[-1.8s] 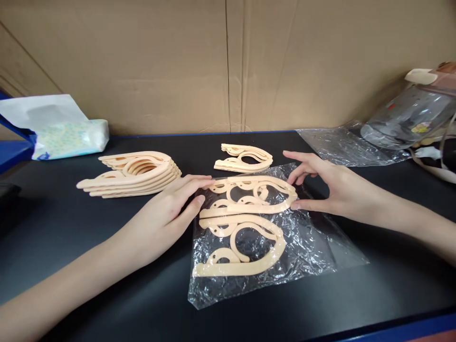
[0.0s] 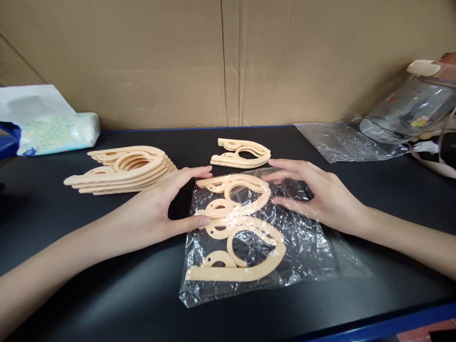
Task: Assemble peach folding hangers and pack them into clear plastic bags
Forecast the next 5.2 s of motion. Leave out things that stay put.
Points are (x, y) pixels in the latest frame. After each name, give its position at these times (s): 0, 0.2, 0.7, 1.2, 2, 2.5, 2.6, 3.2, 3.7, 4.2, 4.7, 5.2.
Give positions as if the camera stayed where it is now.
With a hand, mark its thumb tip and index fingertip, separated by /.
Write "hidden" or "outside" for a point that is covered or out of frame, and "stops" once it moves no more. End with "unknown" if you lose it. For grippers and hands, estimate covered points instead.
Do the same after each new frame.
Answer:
clear plastic bag: (261, 237) (260, 236) (262, 235) (258, 234) (259, 233) (257, 232) (257, 232) (258, 230) (259, 229) (258, 228) (257, 226) (257, 224)
peach folding hanger: (242, 151) (242, 151) (242, 151) (236, 150) (354, 210) (297, 243) (290, 243) (276, 248) (251, 251) (239, 250) (235, 247) (234, 245)
left hand: (213, 217)/(211, 171) (213, 215)/(210, 169) (209, 215)/(212, 173) (207, 215)/(214, 171) (217, 273)/(237, 201) (221, 288)/(242, 208) (222, 287)/(241, 207) unknown
right hand: (272, 199)/(265, 163) (274, 197)/(265, 163) (287, 145)/(275, 134) (240, 166)/(231, 129) (356, 227)/(331, 179) (313, 264)/(287, 213) (312, 265)/(285, 212) (323, 258)/(296, 209) (304, 259)/(272, 217) (287, 258)/(256, 218) (281, 257)/(257, 204) (287, 254)/(254, 256)

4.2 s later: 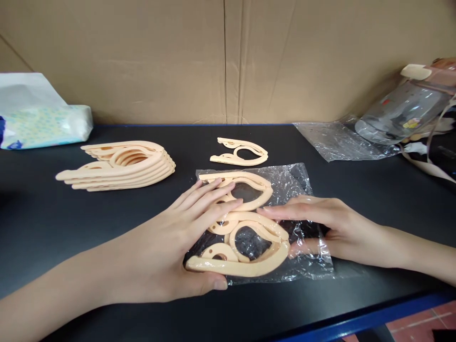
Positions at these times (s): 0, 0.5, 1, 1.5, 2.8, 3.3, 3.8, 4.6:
peach folding hanger: (239, 152) (239, 152) (239, 152) (239, 152) (240, 151) (276, 140) (276, 164) (276, 211)
left hand: (225, 279)/(244, 204) (222, 269)/(245, 203) (226, 272)/(245, 203) (228, 277)/(245, 205) (228, 276)/(238, 189) (223, 275)/(234, 186) (226, 264)/(231, 183) (227, 255)/(231, 181)
right hand: (289, 253)/(259, 214) (283, 252)/(260, 200) (289, 249)/(258, 251) (295, 253)/(259, 253) (247, 165)/(241, 133) (274, 158)/(271, 113) unknown

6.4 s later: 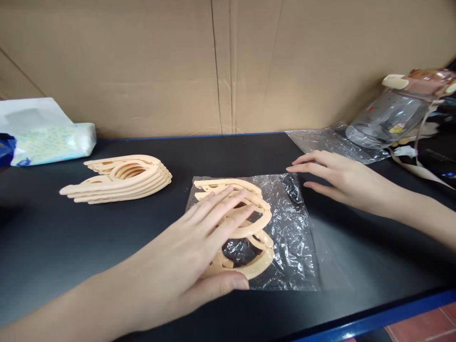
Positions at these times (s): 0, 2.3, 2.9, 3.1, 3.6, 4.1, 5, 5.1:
clear plastic bag: (256, 230) (224, 219) (229, 217) (229, 217) (229, 213) (229, 160) (236, 149) (236, 149)
peach folding hanger: (229, 191) (230, 185) (229, 182) (230, 182) (230, 182) (229, 145) (228, 138) (228, 138)
peach folding hanger: (239, 255) (234, 238) (230, 241) (230, 241) (233, 238) (233, 169) (225, 160) (225, 160)
peach folding hanger: (239, 213) (223, 205) (229, 202) (229, 202) (229, 200) (227, 155) (226, 145) (226, 145)
clear plastic bag: (333, 143) (333, 143) (333, 143) (333, 143) (333, 143) (333, 143) (343, 197) (337, 200)
right hand: (307, 181)/(289, 172) (241, 174)/(245, 169) (241, 173)/(245, 178) (241, 175)/(245, 180) (242, 175)/(245, 180) (275, 145)/(270, 140) (332, 179)/(323, 170) unknown

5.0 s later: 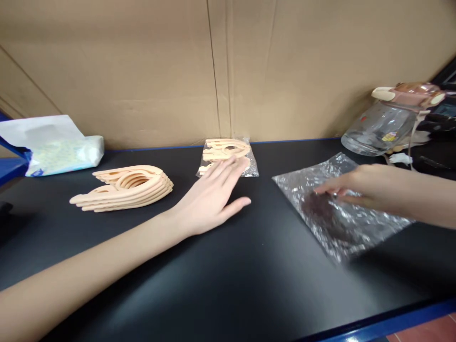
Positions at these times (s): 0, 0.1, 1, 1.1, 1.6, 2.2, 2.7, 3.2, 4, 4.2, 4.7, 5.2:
clear plastic bag: (338, 204) (332, 207) (252, 247) (254, 247) (252, 263) (251, 265) (249, 255) (243, 256) stops
peach folding hanger: (124, 182) (124, 182) (124, 182) (124, 182) (124, 182) (124, 182) (124, 182) (124, 182) (126, 183) (129, 181) (219, 208) (254, 229)
left hand: (249, 199)/(245, 163) (249, 225)/(254, 184) (214, 248)/(228, 204) (216, 259)/(228, 204) (223, 274)/(229, 201) (219, 273)/(226, 198) (214, 235)/(219, 191) (214, 230)/(215, 187) (128, 191)/(135, 164) (126, 188)/(133, 164) (216, 228)/(219, 179) (254, 263)/(252, 198)

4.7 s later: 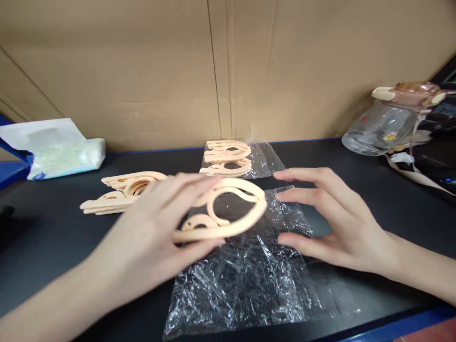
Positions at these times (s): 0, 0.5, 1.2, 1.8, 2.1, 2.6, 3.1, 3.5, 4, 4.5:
peach folding hanger: (222, 209) (257, 230) (321, 204) (273, 221) (266, 219) (271, 223) (253, 217) (238, 217) (229, 218) (228, 218)
left hand: (220, 229)/(222, 180) (258, 265)/(255, 199) (217, 231)/(221, 194) (223, 230)/(223, 196) (220, 247)/(224, 199) (212, 252)/(222, 205) (218, 244)/(220, 198) (219, 239)/(217, 192) (220, 244)/(223, 199) (221, 246)/(212, 203)
right hand: (279, 234)/(278, 204) (269, 255)/(259, 215) (332, 217)/(313, 187) (285, 241)/(270, 207) (287, 243)/(269, 195) (298, 239)/(273, 199) (281, 225)/(267, 191) (273, 219)/(264, 190) (283, 236)/(262, 210) (297, 249)/(265, 199)

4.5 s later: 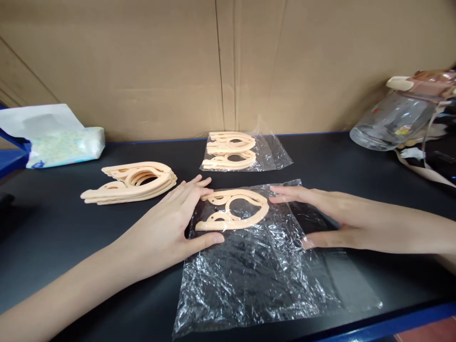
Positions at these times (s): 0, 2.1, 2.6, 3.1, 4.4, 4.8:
peach folding hanger: (130, 179) (155, 167) (244, 230) (257, 243) (287, 247) (273, 257)
left hand: (225, 238)/(215, 195) (160, 187)/(155, 155) (234, 246)/(242, 198) (254, 277)/(255, 206) (213, 224)/(232, 198) (213, 225)/(232, 199)
right hand: (303, 243)/(271, 191) (309, 193)/(288, 182) (280, 261)/(279, 216) (279, 262)/(265, 227) (313, 266)/(275, 210) (311, 259)/(274, 210)

